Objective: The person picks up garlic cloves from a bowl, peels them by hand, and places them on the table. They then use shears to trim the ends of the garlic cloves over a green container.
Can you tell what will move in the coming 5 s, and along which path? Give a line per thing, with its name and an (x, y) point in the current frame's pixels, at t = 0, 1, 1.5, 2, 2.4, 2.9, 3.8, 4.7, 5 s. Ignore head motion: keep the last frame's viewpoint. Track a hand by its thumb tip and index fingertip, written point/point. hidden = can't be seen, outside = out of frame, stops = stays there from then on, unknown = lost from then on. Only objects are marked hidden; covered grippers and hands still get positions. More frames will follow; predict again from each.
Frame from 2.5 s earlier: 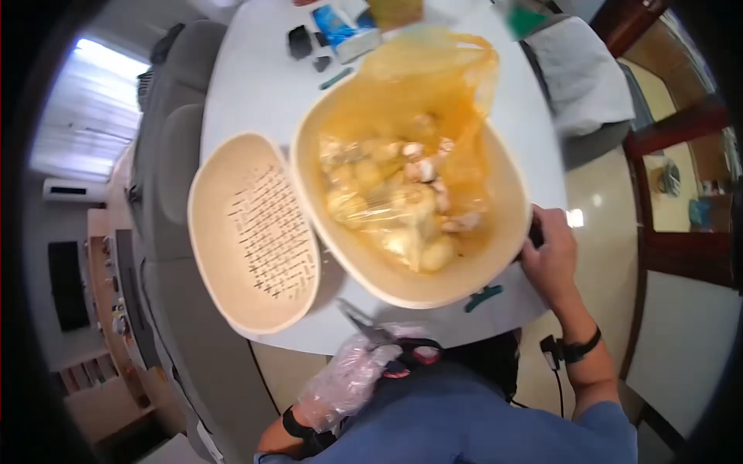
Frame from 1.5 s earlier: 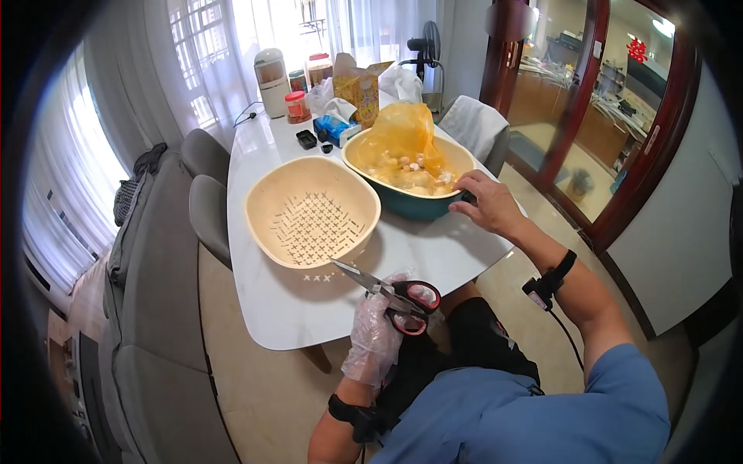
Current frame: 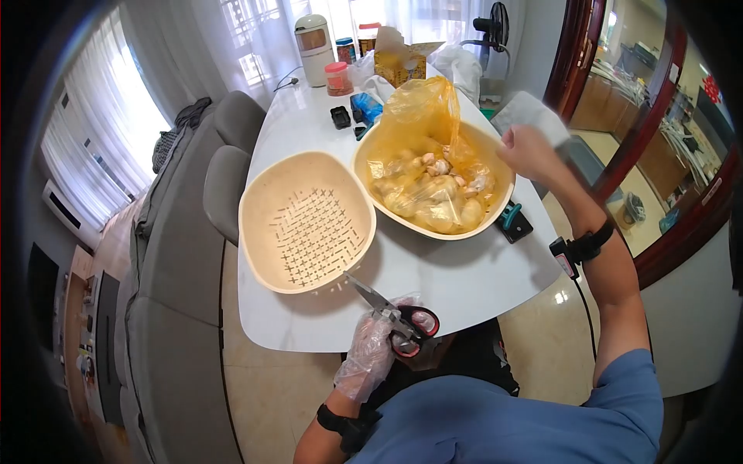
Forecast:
red and black kitchen shears: (395, 316) (416, 274) (415, 266) (404, 279) stops
beige plastic bowl: (434, 186) (444, 180) (452, 176) (449, 121) (385, 137) (313, 165) (342, 147) (433, 181) (431, 186)
yellow plastic bag of garlic: (430, 160) (440, 158) (447, 148) (438, 82) (376, 102) (311, 133) (341, 114) (436, 155) (435, 162)
teal plastic basin: (441, 237) (441, 237) (441, 237) (441, 237) (441, 237) (441, 237) (571, 208) (507, 372) (508, 369)
left hand: (392, 309)/(414, 305) (411, 265)/(400, 256) (411, 262)/(392, 246) (410, 285)/(393, 266) (301, 140)/(320, 167) (275, 200)/(280, 187) (285, 183)/(297, 171) (416, 213)/(426, 209) (424, 228)/(414, 214)
right hand: (503, 149)/(508, 149) (511, 160)/(511, 156) (519, 144)/(518, 143) (532, 94)/(524, 105) (472, 91)/(466, 97) (432, 99)/(428, 100) (629, 190)/(620, 181) (548, 316)/(545, 306) (551, 322)/(549, 316)

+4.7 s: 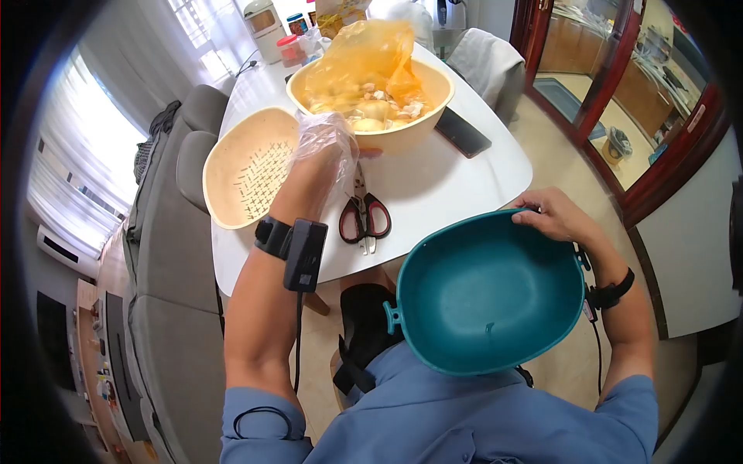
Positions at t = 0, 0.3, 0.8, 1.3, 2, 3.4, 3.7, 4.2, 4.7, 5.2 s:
beige plastic bowl: (371, 107) (376, 116) (380, 121) (380, 123) (380, 123) (380, 123) (380, 123) (380, 123) (380, 123) (373, 118)
yellow plastic bag of garlic: (367, 81) (373, 92) (375, 97) (375, 98) (375, 98) (370, 103) (370, 99) (365, 98) (360, 97) (359, 97)
teal plastic basin: (490, 292) (489, 287) (434, 312) (416, 313) (411, 301) (409, 300) (407, 293) stops
left hand: (347, 128)/(361, 127) (367, 148)/(358, 140) (368, 142)/(359, 133) (359, 301)/(336, 282) (346, 295)/(329, 291) (348, 301)/(333, 287) (329, 296)/(317, 292) (347, 300)/(338, 288) (252, 247)/(238, 234) (227, 227)/(221, 212)
right hand: (518, 219)/(514, 211) (521, 224)/(519, 219) (458, 249)/(457, 245) (437, 257)/(436, 246) (478, 248)/(471, 238) (395, 125)/(393, 116) (401, 123)/(398, 114) (415, 134)/(410, 124) (420, 138)/(416, 112) (407, 153)/(416, 147)

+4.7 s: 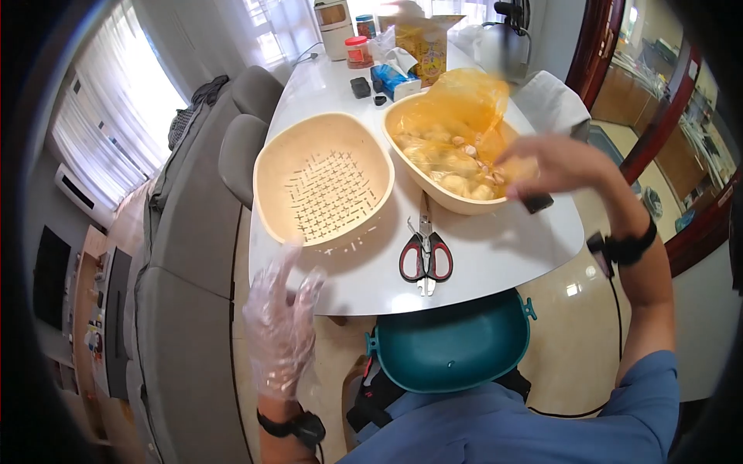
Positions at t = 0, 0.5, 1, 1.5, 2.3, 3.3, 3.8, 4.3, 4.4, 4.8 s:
yellow plastic bag of garlic: (455, 136) (450, 132) (449, 126) (441, 131) (442, 129) (451, 130) stops
beige plastic colander: (324, 180) (311, 173) (302, 168) stops
handful of garlic cloves: hidden hidden hidden hidden hidden (459, 141) (449, 149) (426, 343) (434, 341) (443, 345)
left hand: (324, 278)/(306, 259) (282, 238)/(279, 221) (377, 185)/(374, 171) (422, 174)/(412, 175) (434, 186)/(431, 182) (387, 240)/(393, 232) (373, 240)/(413, 247) (412, 308)/(444, 314) (411, 311)/(438, 314) (442, 324)/(453, 326)
right hand: (510, 196)/(504, 164) (488, 204)/(497, 199) (475, 130)/(475, 129) (457, 133)/(456, 125) (468, 153)/(450, 146) (470, 156)/(459, 150) (450, 171)/(435, 152) (443, 356)/(423, 336) (454, 297)/(447, 282) (475, 190)/(460, 179)

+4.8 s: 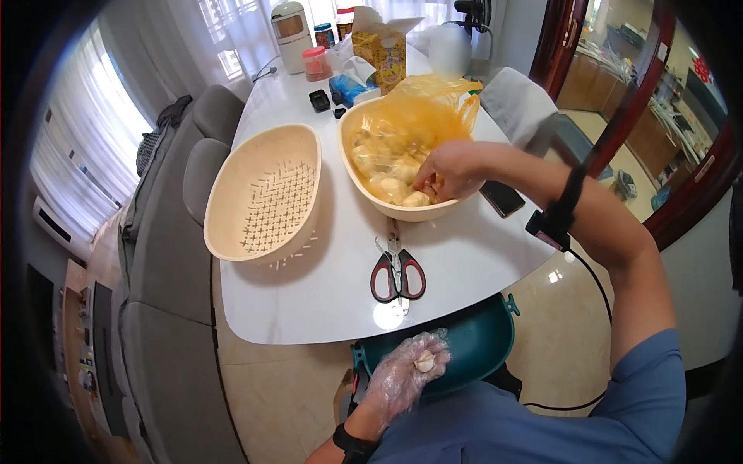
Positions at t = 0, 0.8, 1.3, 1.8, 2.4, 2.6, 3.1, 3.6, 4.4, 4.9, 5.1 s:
yellow plastic bag of garlic: (410, 139) (412, 145) (414, 144) (421, 151) stops
handful of garlic cloves: (425, 361) (431, 363) (435, 360) (437, 362) (430, 359) (423, 363) (413, 362) (418, 356) (414, 366) (338, 295) (338, 292)
left hand: (422, 341)/(433, 340) (438, 329)/(456, 340) (446, 324)/(462, 337) (444, 331)/(456, 340) (425, 338)/(440, 339) (419, 332)/(439, 330) (402, 334)/(426, 331) (404, 333)/(427, 330) (396, 339)/(425, 338) (330, 271)/(340, 271) (353, 262)/(347, 253)
right hand: (442, 201)/(426, 191) (437, 144)/(432, 144) (438, 159)/(436, 156) (430, 190)/(430, 183) (446, 152)/(445, 150) (449, 155)/(448, 151) (426, 373)/(409, 358) (437, 171)/(430, 169) (447, 177)/(441, 176) stops

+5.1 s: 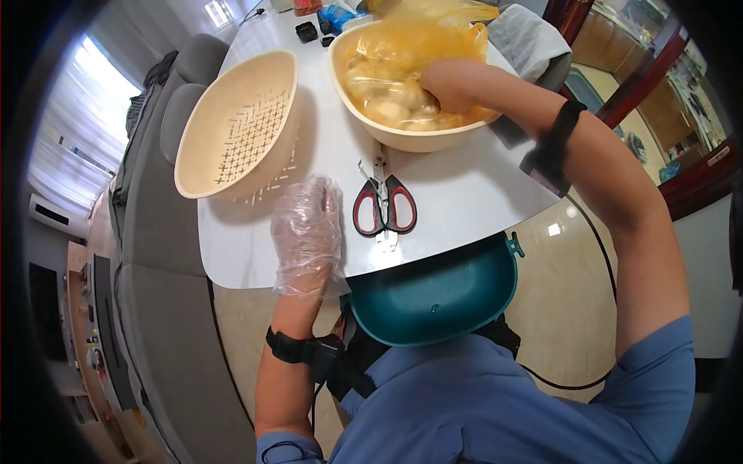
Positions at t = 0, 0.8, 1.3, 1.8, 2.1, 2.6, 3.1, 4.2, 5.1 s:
red and black kitchen shears: (383, 194) (383, 194) (383, 194) (383, 194) (383, 194) (383, 194) (383, 194) (383, 191) (491, 325)
handful of garlic cloves: (314, 224) (319, 208) stops
single garlic clove: hidden hidden hidden (385, 280) (380, 284) (336, 244) (396, 318) (404, 335) (421, 314)
small metal clipper: (368, 175) (368, 175) (368, 175) (368, 175) (368, 175) (368, 175) (392, 175) (457, 173) (457, 173)
left hand: (331, 190)/(324, 180) (322, 233)/(285, 188) (284, 246)/(268, 227) (374, 276)/(381, 259) (368, 274)/(376, 266) (335, 246)/(333, 240) (396, 317)/(394, 309) (404, 337)/(393, 336) (424, 318)/(425, 315)
right hand: (444, 101)/(441, 100) (458, 101)/(461, 97) (455, 59)/(455, 56) (395, 292)/(391, 278) (387, 288)/(380, 275) (386, 213)/(393, 194) (404, 184)/(410, 180) (397, 211)/(397, 196) (491, 346)/(487, 319)

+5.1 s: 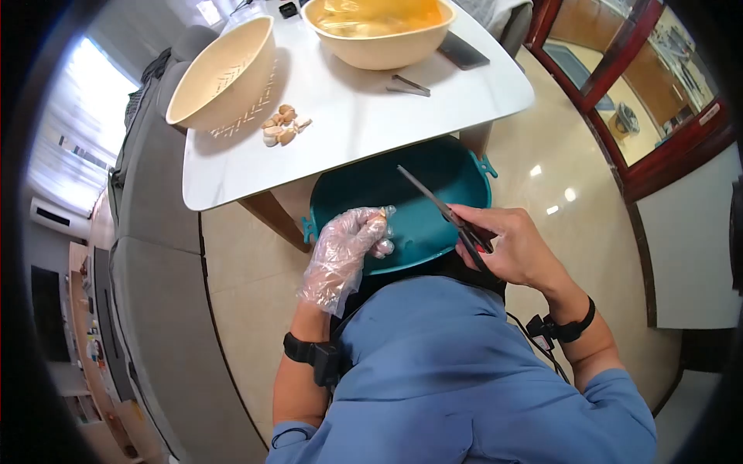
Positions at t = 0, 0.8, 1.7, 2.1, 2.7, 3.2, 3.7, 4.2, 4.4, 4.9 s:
red and black kitchen shears: (455, 220) (430, 236) (437, 241) (439, 244) (454, 254) (459, 265) (464, 238) (429, 205) (427, 204) (448, 216)
single garlic clove: (380, 218) (376, 218) (383, 229) (386, 232) (403, 233) (408, 236) (397, 236) (401, 235) (401, 227) (383, 225)
left hand: (382, 220)/(386, 223) (384, 227)/(374, 219) (388, 241)/(384, 233) (387, 245)/(383, 236) (406, 243)/(398, 244) (410, 244)/(407, 247) (404, 239)/(399, 243) (413, 241)/(407, 233) (407, 231)/(404, 218) (393, 230)/(391, 220)
right hand: (460, 249)/(449, 211) (450, 260)/(427, 223) (456, 260)/(432, 229) (460, 262)/(435, 229) (476, 273)/(450, 244) (471, 284)/(453, 257) (464, 269)/(460, 237) (410, 229)/(412, 191) (410, 228)/(411, 195) (442, 254)/(443, 202)

